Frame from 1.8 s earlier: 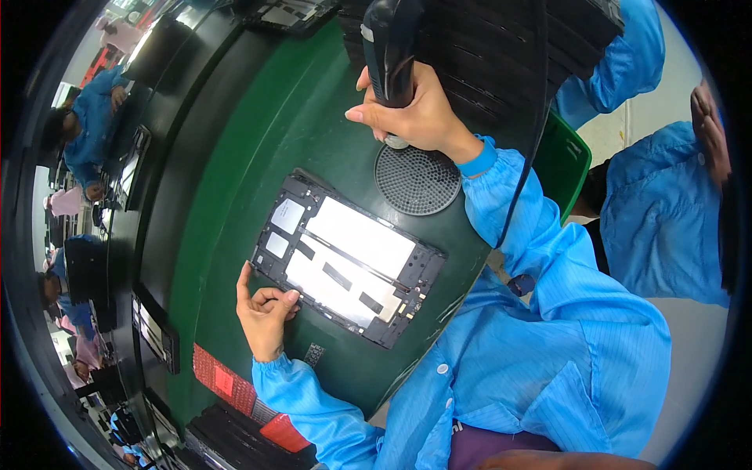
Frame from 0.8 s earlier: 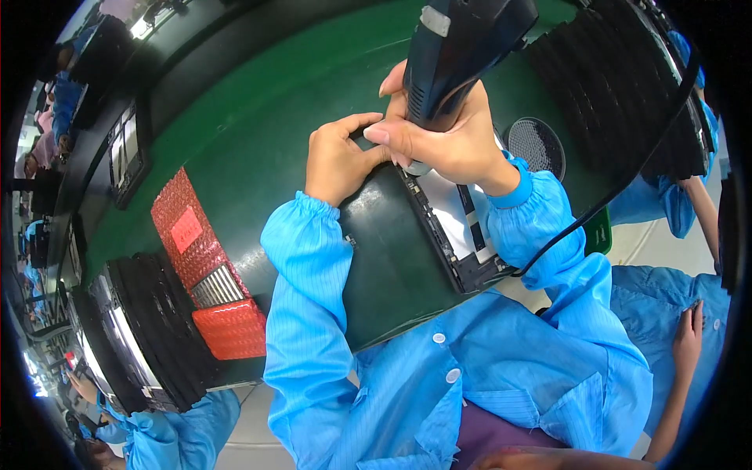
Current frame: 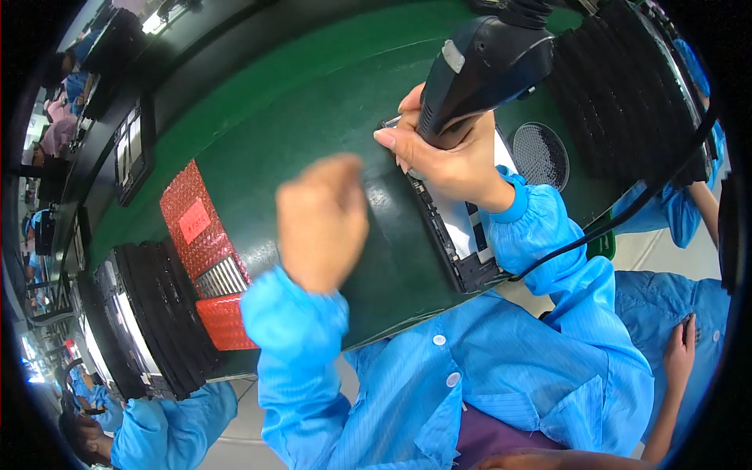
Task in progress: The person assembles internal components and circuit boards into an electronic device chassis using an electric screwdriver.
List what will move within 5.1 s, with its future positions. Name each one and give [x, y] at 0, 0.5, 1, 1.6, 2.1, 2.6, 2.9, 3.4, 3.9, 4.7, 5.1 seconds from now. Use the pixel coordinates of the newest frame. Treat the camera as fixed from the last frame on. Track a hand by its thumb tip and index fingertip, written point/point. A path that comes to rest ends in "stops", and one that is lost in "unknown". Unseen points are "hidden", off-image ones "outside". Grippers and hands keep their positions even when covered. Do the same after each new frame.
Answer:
black electric screwdriver: [470, 82] [544, 75] [419, 145] [411, 106] [514, 82] [554, 98] [578, 91] [589, 100] [574, 100] [612, 139] [579, 176]
black tablet chassis with silver panels: [456, 217] [351, 69] [189, 97] stops
black tablet chassis with silver panels: outside outside outside outside [383, 179] [396, 185] stops
strip of small metal brackets: [329, 255] [329, 255] [329, 255] [329, 255] [329, 255] [329, 255] [313, 264] [307, 249] [322, 241] stops
left hand: [361, 185]/[361, 166] [369, 149]/[367, 123] [393, 59]/[398, 33] [376, 3]/outside [381, 277]/[379, 237] [329, 272]/[312, 254] [304, 276]/[292, 271] [295, 271]/[286, 270] [327, 270]/[324, 259] [322, 293]/[318, 292] [320, 296]/[316, 290]
right hand: [381, 140]/[397, 108] [457, 108]/[472, 64] [424, 197]/[413, 124] [424, 149]/[420, 102] [488, 145]/[467, 94] [505, 144]/[485, 69] [542, 101]/[542, 70] [543, 110]/[555, 83] [529, 121]/[540, 97] [563, 136]/[571, 115] [563, 170]/[566, 132]

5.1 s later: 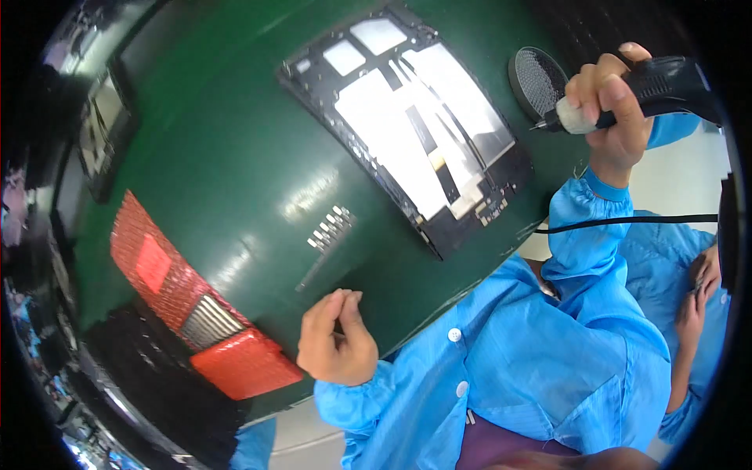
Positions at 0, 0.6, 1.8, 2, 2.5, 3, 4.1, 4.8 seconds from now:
black electric screwdriver: [640, 94] [634, 53] outside outside outside outside outside outside
left hand: [344, 297]/[338, 291] [339, 280]/[338, 272] [327, 132]/[321, 128] [326, 135]/[313, 126] [325, 132]/[315, 122] [298, 131]/[288, 120] [356, 148]/[289, 87] [357, 122]/[310, 78]
right hand: [623, 86]/[617, 44] [618, 60]/[608, 14] [253, 82]/[255, 21] [248, 91]/[249, 30] [250, 112]/[252, 58] [285, 59]/outside outside [337, 35]/outside

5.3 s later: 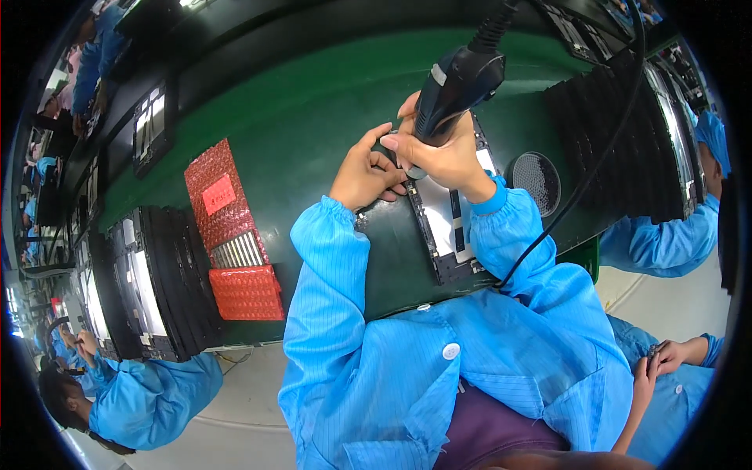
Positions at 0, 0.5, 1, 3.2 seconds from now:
black electric screwdriver: [449, 96] [436, 117] [553, 112] [573, 125]
black tablet chassis with silver panels: [449, 209] [449, 209] [408, 104] [317, 38]
left hand: [402, 175]/[388, 131] [380, 184]/[380, 161] [423, 181]/[415, 166] [147, 325]/[155, 322]
right hand: [389, 138]/[401, 112] [381, 158]/[394, 138] [467, 122]/[489, 101] [580, 124]/[588, 114]

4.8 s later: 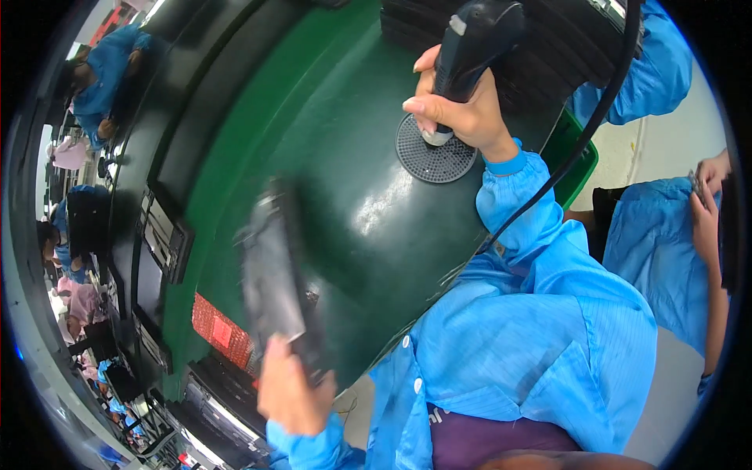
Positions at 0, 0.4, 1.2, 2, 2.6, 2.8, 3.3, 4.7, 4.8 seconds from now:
black electric screwdriver: [466, 59] [467, 68] [456, 81] [406, 116] [401, 134] [404, 137] [268, 165] [244, 198] [241, 201]
black tablet chassis with silver panels: [277, 282] [345, 225] [338, 223] [353, 226] stops
strip of small metal brackets: [304, 308] [304, 308] [304, 308] [312, 294] [300, 290] [297, 295] [296, 288] stops
left hand: [310, 366]/[288, 353] [436, 260]/[430, 227] [386, 297]/[371, 286] [312, 307]/[304, 302] [300, 301]/[292, 303] [297, 308]/[292, 310] [298, 256]/[297, 250] [301, 233]/[299, 233] [300, 232]/[297, 233]
right hand: [412, 105]/[417, 68] [417, 123]/[419, 84] [411, 141]/[409, 98] [357, 185]/[347, 131] [351, 210]/[338, 153] [350, 207]/[340, 150] [259, 248]/[235, 208] [243, 252]/[228, 227] [243, 258]/[230, 230]

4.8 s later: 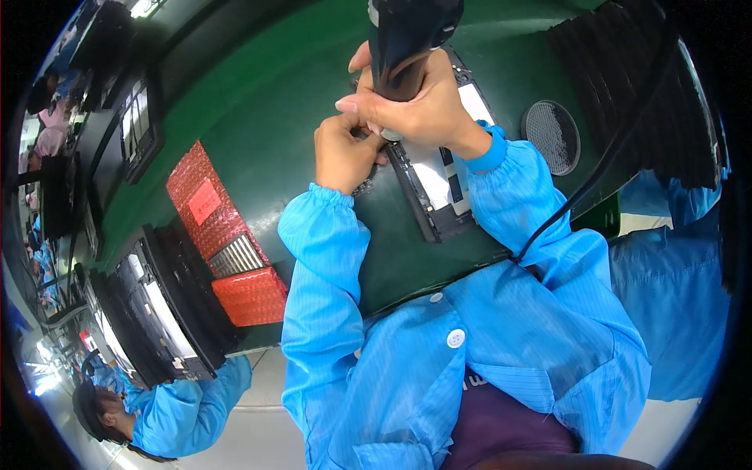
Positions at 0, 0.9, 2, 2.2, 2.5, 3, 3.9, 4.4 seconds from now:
black electric screwdriver: [402, 49] [626, 99] [589, 62] [592, 49] [419, 23] [405, 39] [457, 32] [538, 34]
left hand: [380, 131]/[377, 131] [381, 140]/[348, 88] [370, 139]/[338, 93] [372, 130]/[351, 96] [374, 129]/[360, 101] [375, 129]/[363, 98] [368, 163]/[364, 157] [384, 149]/[379, 147]
right hand: [347, 107]/[354, 69] [572, 94]/[588, 79] [535, 72]/[551, 52] [519, 55]/[542, 27] [355, 98]/[362, 58] [351, 105]/[352, 66] [367, 96]/[375, 49] [449, 65]/[463, 28]

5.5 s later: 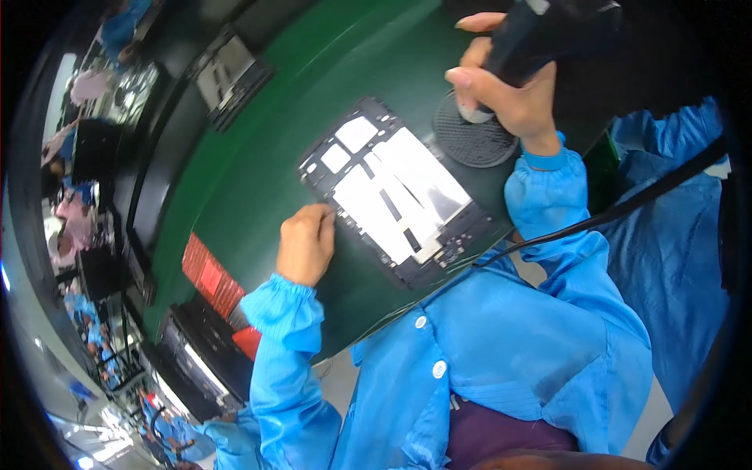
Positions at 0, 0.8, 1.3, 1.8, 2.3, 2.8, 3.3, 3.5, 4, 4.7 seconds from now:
black electric screwdriver: [529, 41] [518, 58] [518, 63] [528, 66] [461, 54] [287, 133] [291, 143] [315, 151] [450, 67] [416, 87]
black tablet chassis with silver panels: [394, 194] [394, 194] [394, 194] [394, 194] [394, 194] [394, 194] [394, 194] [394, 194] [308, 129] [204, 69]
black tablet chassis with silver panels: [231, 76] [231, 76] [231, 76] [231, 76] [231, 76] [231, 76] [231, 76] [231, 76] [231, 76] [177, 144]
left hand: [331, 216]/[331, 213] [392, 170]/[386, 165] [444, 140]/[443, 135] [443, 135]/[447, 126] [321, 191]/[316, 185] [303, 218]/[300, 216] [304, 222]/[301, 218] [327, 240]/[323, 232] [368, 194]/[352, 169] [191, 173]/[174, 190]
right hand: [450, 76]/[453, 27] [453, 106]/[459, 70] [451, 111]/[459, 75] [458, 107]/[465, 69] [362, 144]/[360, 85] [273, 207]/[261, 175] [274, 216]/[272, 189] [291, 216]/[275, 189] [363, 125]/[373, 79] [366, 152]/[357, 87]

